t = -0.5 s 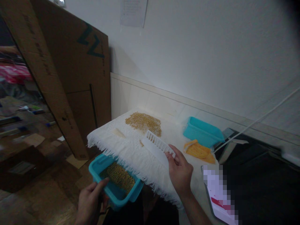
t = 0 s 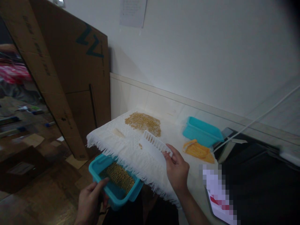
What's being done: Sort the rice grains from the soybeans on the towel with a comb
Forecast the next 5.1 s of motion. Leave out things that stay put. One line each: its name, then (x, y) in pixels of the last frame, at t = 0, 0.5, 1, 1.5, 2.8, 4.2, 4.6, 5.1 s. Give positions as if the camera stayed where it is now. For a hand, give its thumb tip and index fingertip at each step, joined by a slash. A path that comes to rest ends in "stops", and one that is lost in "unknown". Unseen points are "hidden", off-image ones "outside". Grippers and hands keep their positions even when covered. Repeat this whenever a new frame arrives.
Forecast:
white plastic comb scraper: (155, 147) (145, 151) (133, 168) (137, 157) (152, 143) (152, 145) (149, 145) (147, 147)
right hand: (166, 153)/(167, 146) (158, 157)/(157, 150) (149, 173)/(146, 167) (155, 167)/(151, 162) (162, 151)/(161, 144) (164, 153)/(163, 146) (161, 152)/(161, 145) (160, 155)/(160, 148)

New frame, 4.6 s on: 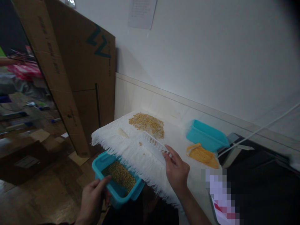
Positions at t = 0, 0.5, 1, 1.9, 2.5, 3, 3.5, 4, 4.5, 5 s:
white plastic comb scraper: (154, 146) (152, 148) (143, 151) (161, 142) (156, 143) (166, 147) (162, 146) (160, 149) (152, 142) (147, 145)
right hand: (166, 154)/(166, 147) (165, 157)/(165, 149) (156, 160)/(155, 153) (170, 151)/(171, 145) (164, 150)/(165, 143) (177, 154)/(178, 149) (173, 156)/(174, 150) (170, 158)/(170, 152) (162, 150)/(161, 145) (158, 151)/(157, 147)

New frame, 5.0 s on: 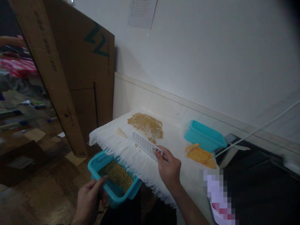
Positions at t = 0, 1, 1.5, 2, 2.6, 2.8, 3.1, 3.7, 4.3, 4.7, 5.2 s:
white plastic comb scraper: (146, 146) (135, 166) (160, 149) (157, 146) (165, 145) (165, 143) (158, 139) (152, 140) (151, 141) (151, 142) (156, 144)
small cluster of soybeans: (152, 139) (152, 139) hidden hidden (152, 141) (150, 142) (149, 142) (148, 145) (148, 145) (147, 146) (145, 148)
right hand: (157, 152)/(156, 147) (149, 171)/(148, 166) (170, 156)/(173, 151) (168, 146)/(169, 143) (176, 153)/(177, 148) (175, 151)/(176, 147) (168, 144)/(167, 141) (163, 144)/(162, 141) (163, 146)/(161, 144) (163, 147)/(162, 144) (167, 149)/(166, 146)

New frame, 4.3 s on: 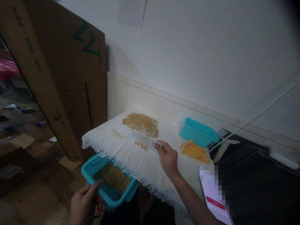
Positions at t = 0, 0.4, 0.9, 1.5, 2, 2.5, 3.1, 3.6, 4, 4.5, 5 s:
white plastic comb scraper: (145, 141) (145, 142) (150, 144) (148, 147) (147, 147) (147, 147) (142, 151) (143, 151) (144, 149) (151, 139) (164, 145)
teal plastic tub with soybeans: (110, 179) (110, 179) (110, 180) (110, 180) (110, 180) (112, 181) (114, 183) stops
small cluster of soybeans: (142, 146) (141, 147) (139, 148) (139, 150) (139, 151) (138, 150) (135, 153) stops
left hand: (103, 180)/(100, 197) (102, 180)/(100, 196) (102, 180)/(101, 196) (102, 180)/(99, 197) (102, 180)/(100, 196) (104, 180)/(101, 199) (106, 182)/(103, 202) (106, 183)/(103, 203) (107, 183)/(104, 202) (106, 184)/(103, 202) (107, 182)/(104, 199)
right hand: (157, 146)/(156, 143) (157, 147)/(156, 144) (162, 148)/(160, 145) (159, 151)/(160, 147) (158, 151)/(158, 148) (159, 151)/(158, 147) (156, 155)/(154, 151) (156, 156)/(155, 152) (156, 151)/(157, 147) (161, 138)/(163, 135) (176, 148)/(177, 145)

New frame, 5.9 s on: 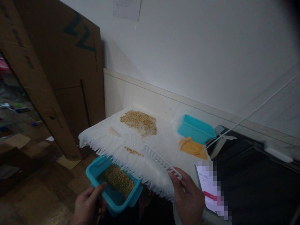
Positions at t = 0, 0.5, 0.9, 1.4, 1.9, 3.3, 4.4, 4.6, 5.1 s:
white plastic comb scraper: (159, 166) (163, 163) (162, 167) (159, 167) (148, 170) (153, 164) (155, 159) (153, 159) (151, 163)
teal plastic tub with soybeans: (114, 182) (116, 184) (115, 182) (113, 182) (112, 181) (111, 181) (109, 181) stops
small cluster of soybeans: (134, 151) (134, 151) (134, 151) (131, 152) (128, 150) stops
left hand: (107, 181)/(104, 200) (108, 183)/(104, 202) (107, 182)/(103, 201) (105, 181)/(102, 200) (103, 179)/(100, 200) (102, 179)/(100, 198) (101, 179)/(98, 198) stops
right hand: (172, 175)/(172, 170) (177, 164)/(179, 159) (176, 166)/(177, 161) (172, 164)/(172, 159) (164, 165)/(164, 160) (165, 161)/(166, 157) (167, 157)/(168, 153) (165, 157)/(166, 153) (163, 160)/(164, 156)

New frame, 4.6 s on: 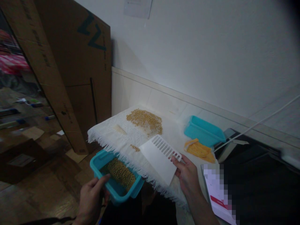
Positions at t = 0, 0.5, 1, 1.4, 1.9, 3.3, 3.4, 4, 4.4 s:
white plastic comb scraper: (160, 158) (158, 162) (155, 162) (159, 157) (158, 158) (156, 162) (156, 162) (153, 156) (148, 152)
small cluster of soybeans: (135, 148) (134, 149) (133, 149) (134, 148) (134, 148) (132, 150) (132, 150) (131, 151) (130, 152)
right hand: (172, 157)/(174, 153) (171, 160)/(171, 156) (168, 160)/(169, 156) (171, 158)/(173, 154) (169, 156)/(171, 153) (170, 160)/(170, 156) (169, 160)/(170, 156) (165, 158)/(168, 152) (159, 154)/(161, 149)

